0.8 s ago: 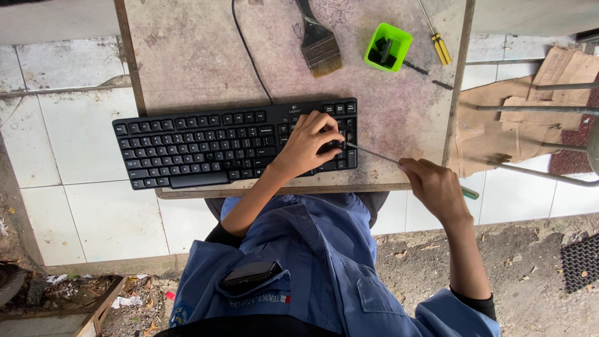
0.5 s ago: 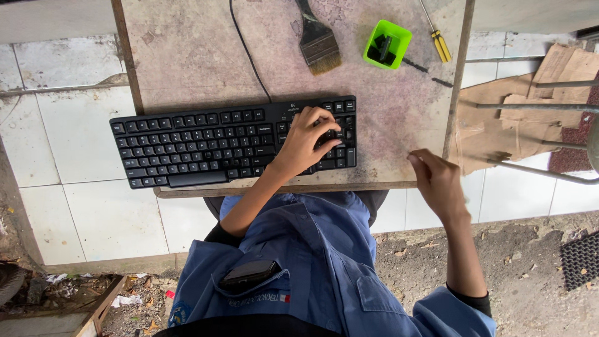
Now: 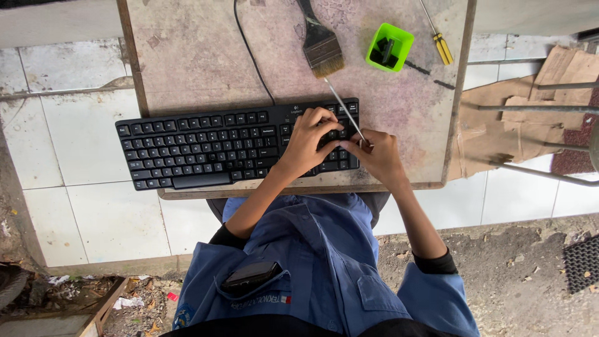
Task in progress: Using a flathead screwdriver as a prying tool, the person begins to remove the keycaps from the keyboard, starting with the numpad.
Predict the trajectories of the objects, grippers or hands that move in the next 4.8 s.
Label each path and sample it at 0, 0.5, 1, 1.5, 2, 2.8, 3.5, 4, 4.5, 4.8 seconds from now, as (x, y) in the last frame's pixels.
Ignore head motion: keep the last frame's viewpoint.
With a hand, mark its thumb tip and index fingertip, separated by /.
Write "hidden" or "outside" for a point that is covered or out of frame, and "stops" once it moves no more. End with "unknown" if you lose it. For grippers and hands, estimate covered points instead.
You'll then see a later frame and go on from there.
green-handled flathead screwdriver: (361, 137) (363, 137) (358, 135) (440, 189) (437, 197) (416, 174) (400, 205) (406, 208) (404, 211) (426, 186)
left hand: (341, 145)/(341, 136) (341, 143)/(341, 135) (343, 142)/(340, 135) (350, 176)/(349, 133) (356, 169)/(352, 152) (361, 168)/(353, 152) (360, 166)/(355, 152) (363, 170)/(367, 155) stops
right hand: (344, 146)/(352, 147) (348, 150)/(352, 148) (345, 150)/(363, 142) (423, 189)/(425, 189) (419, 192)/(423, 199) (413, 177)/(407, 174) (393, 200)/(389, 215) (401, 206)/(399, 210) (402, 211)/(396, 215) (413, 187)/(416, 196)

